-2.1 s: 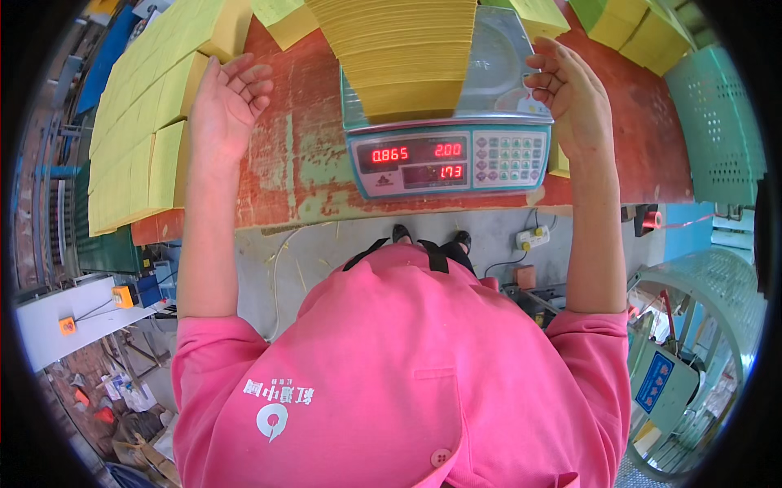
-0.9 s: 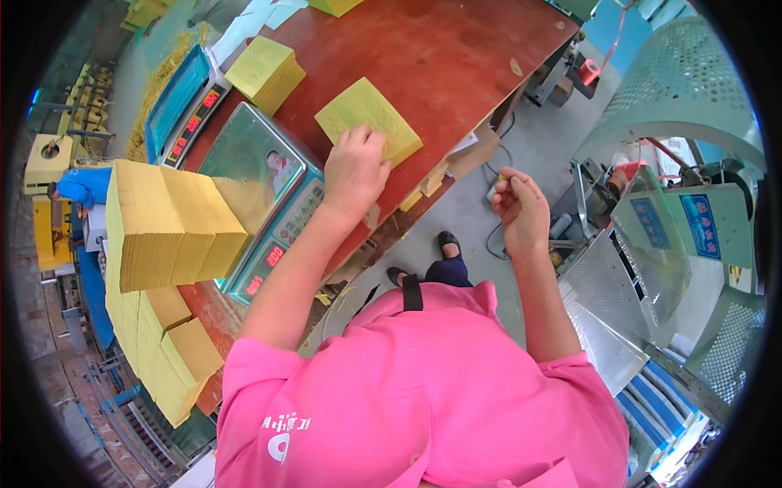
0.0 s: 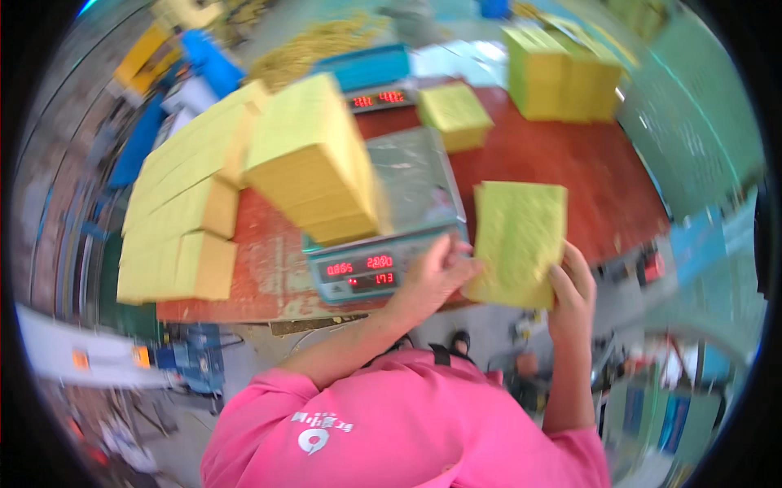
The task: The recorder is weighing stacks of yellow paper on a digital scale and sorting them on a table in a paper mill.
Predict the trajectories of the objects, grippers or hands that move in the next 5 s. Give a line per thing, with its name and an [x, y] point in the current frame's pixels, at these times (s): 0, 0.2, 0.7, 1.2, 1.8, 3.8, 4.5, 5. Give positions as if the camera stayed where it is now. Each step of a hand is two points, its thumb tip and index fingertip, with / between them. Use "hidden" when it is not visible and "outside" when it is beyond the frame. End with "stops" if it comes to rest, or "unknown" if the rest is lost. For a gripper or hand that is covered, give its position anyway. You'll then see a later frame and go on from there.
tall yellow paper stack: [315, 159] [315, 159] [315, 159] [315, 159] [315, 159] [316, 177] [463, 112] [478, 56]
thin yellow paper bundle: [518, 244] [425, 189] [297, 102] [303, 107] [301, 116] [299, 151] [405, 97] [445, 46]
left hand: [473, 261]/[463, 240] [365, 205]/[382, 215] [262, 105]/[260, 126] [266, 113]/[262, 133] [232, 170]/[246, 184] [279, 136]/[308, 145] [390, 79]/[406, 87] [442, 31]/[454, 43]
right hand: [553, 270]/[549, 240] [489, 217]/[478, 180] [325, 93]/[336, 74] [337, 101]/[347, 81] [399, 131]/[400, 115] [410, 238]/[407, 226] [529, 168]/[514, 160] [516, 96]/[501, 97]

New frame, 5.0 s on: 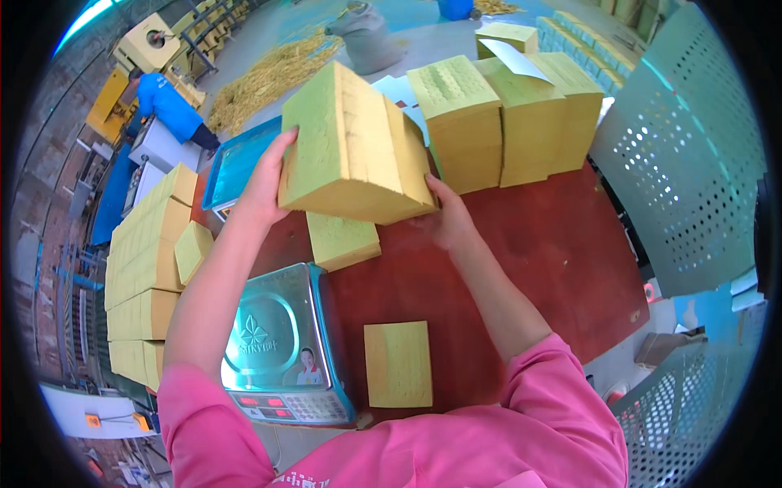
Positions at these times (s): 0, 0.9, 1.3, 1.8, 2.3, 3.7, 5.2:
tall yellow paper stack: [352, 149] [394, 132] [405, 147] stops
thin yellow paper bundle: [313, 137] [387, 106] [411, 104] hidden hidden hidden hidden
medium yellow paper stack: [152, 364] [152, 364] [152, 364] [152, 364] [152, 364] [187, 393] [210, 344]
left hand: [291, 130]/[320, 133] [366, 112]/[382, 127] [392, 110]/[380, 122] [198, 270]/[199, 260] [183, 251]/[181, 249] [181, 385]/[171, 370] [203, 380]/[226, 385]
right hand: [429, 177]/[412, 177] [446, 204]/[442, 200] [454, 211]/[455, 198] [357, 295]/[341, 283] [237, 422]/[228, 410] [256, 442]/[251, 432] [229, 380]/[194, 356]

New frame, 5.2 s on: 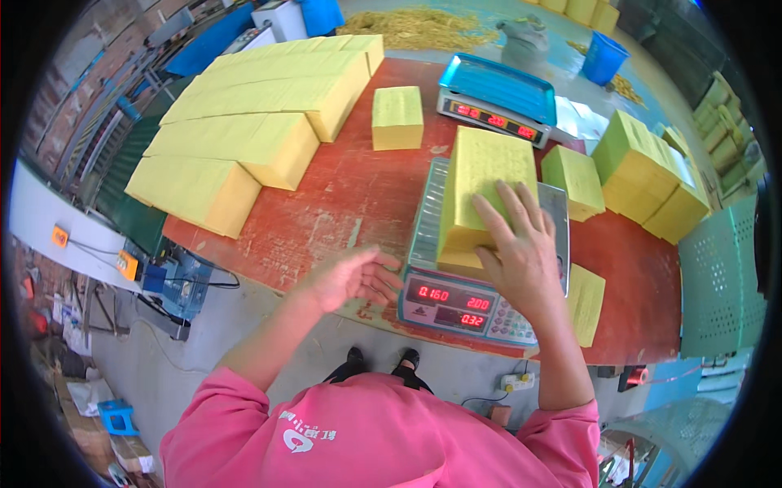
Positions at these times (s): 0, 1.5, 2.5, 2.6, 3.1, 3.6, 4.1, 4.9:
medium yellow paper stack: [486, 201] [479, 227] stops
short yellow paper stack: [397, 117] [340, 280] [312, 304] [309, 306] [299, 300] [354, 199] [520, 159] [507, 158]
left hand: [372, 245]/[396, 266] [363, 262]/[366, 233] [288, 302]/[290, 280] [285, 302]/[288, 276] [289, 287]/[306, 245] [274, 169]/[343, 170] [480, 116]/[482, 139] [444, 121]/[452, 134]
right hand: [484, 252]/[479, 202] [388, 305]/[389, 291] [332, 356]/[340, 335] [333, 350]/[340, 325] [316, 302]/[316, 256] [394, 189]/[426, 164] [545, 125]/[529, 155] [543, 139]/[529, 158]

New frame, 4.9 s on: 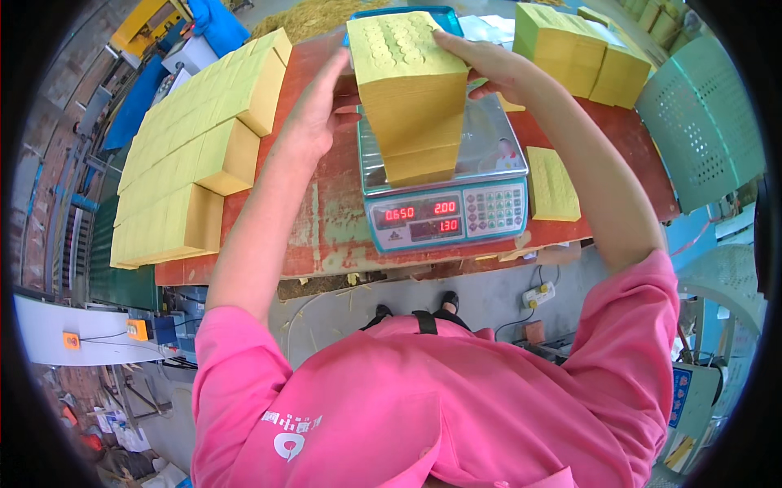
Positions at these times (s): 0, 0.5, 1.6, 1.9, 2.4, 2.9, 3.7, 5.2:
flat yellow paper bundle: [552, 184] [552, 184] [552, 184] [552, 184] [552, 184] [549, 184] [552, 214] [406, 33]
short yellow paper stack: [408, 63] [406, 66] [406, 87] stops
left hand: [342, 58]/[360, 70] [341, 57]/[384, 55] [269, 238]/[294, 246] [270, 237]/[294, 244] [270, 240]/[288, 245] [259, 247]/[270, 249] [546, 268]/[548, 244] [355, 22]/[356, 48]
right hand: [435, 37]/[439, 63] [440, 54]/[424, 67] [535, 254]/[517, 245] [530, 250]/[511, 242] [503, 247]/[486, 245] [559, 217]/[574, 202] [558, 257]/[557, 251] [440, 19]/[444, 38]

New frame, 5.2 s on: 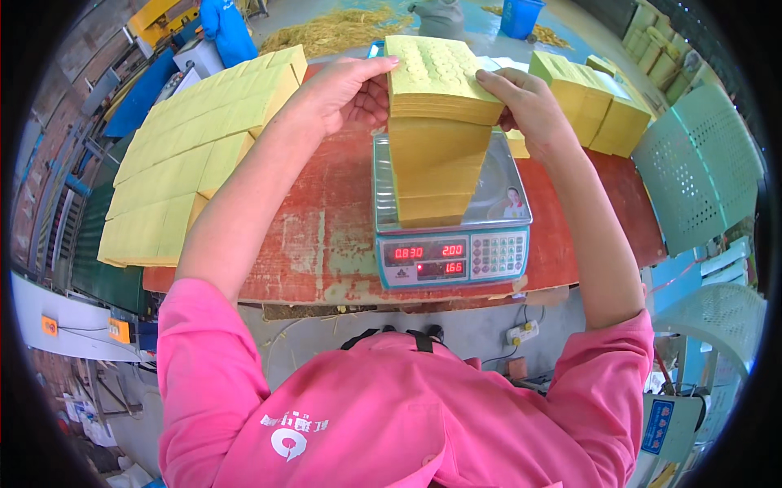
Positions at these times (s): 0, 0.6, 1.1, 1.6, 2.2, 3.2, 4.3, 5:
flat yellow paper bundle: [442, 79] [440, 80] [438, 81] [441, 96] stops
thin sheaf of yellow paper: hidden hidden hidden hidden hidden [440, 74] [485, 68] [557, 242]
left hand: [399, 61]/[394, 87] [394, 69]/[395, 97] [389, 71]/[393, 98] [293, 203]/[287, 198] [290, 256]/[278, 240] [431, 112]/[439, 80] [483, 104]/[497, 81] [332, 128]/[329, 109]
right hand: [480, 73]/[478, 89] [477, 77]/[475, 90] [474, 81]/[474, 89] [575, 200]/[575, 196] [568, 250]/[574, 239] [567, 251]/[572, 241] [522, 67]/[499, 62] [569, 263]/[566, 249]

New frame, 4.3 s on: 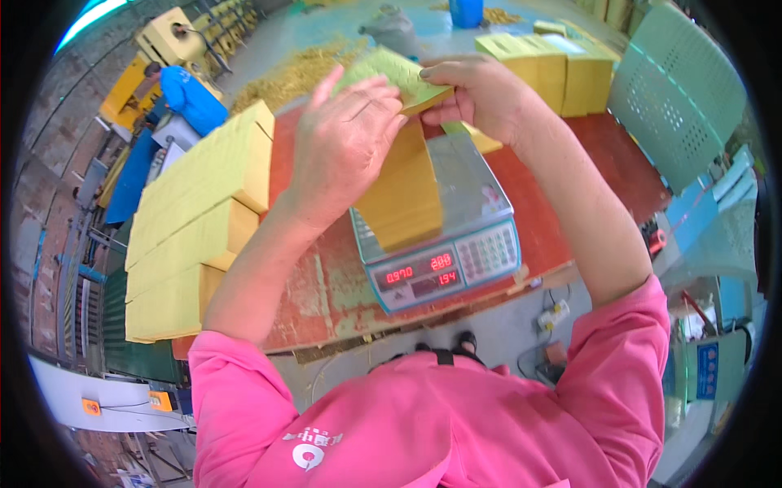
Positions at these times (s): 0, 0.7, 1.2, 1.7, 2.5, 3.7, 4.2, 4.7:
flat yellow paper bundle: [365, 124] [365, 124] [365, 124] [365, 124] [365, 124] [365, 124] [365, 124] [393, 163]
medium yellow paper stack: [403, 210] [403, 210] [403, 210] [403, 210] [403, 210] [403, 210] [403, 210] [405, 245]
short yellow paper stack: [401, 156] [401, 156] [401, 156] [401, 156] [401, 156] [401, 156] [401, 156] [420, 204]
thin sheaf of yellow paper: [393, 82] [528, 224] [536, 211] stops
few embossed yellow paper sheets: hidden hidden hidden [363, 105] [454, 207] [540, 221] stops
left hand: [397, 120]/[402, 92] [279, 187]/[276, 168] [323, 152]/[329, 133] [361, 131]/[360, 121] [473, 279]/[476, 268] [289, 243]/[278, 222] [333, 107]/[350, 125] [377, 135]/[399, 161]
right hand: [428, 66]/[411, 68] [566, 234]/[561, 221] [576, 222]/[576, 215] [569, 228]/[566, 221] [494, 207]/[480, 186] [555, 189]/[555, 171] [413, 120]/[397, 132] [487, 189]/[477, 177]

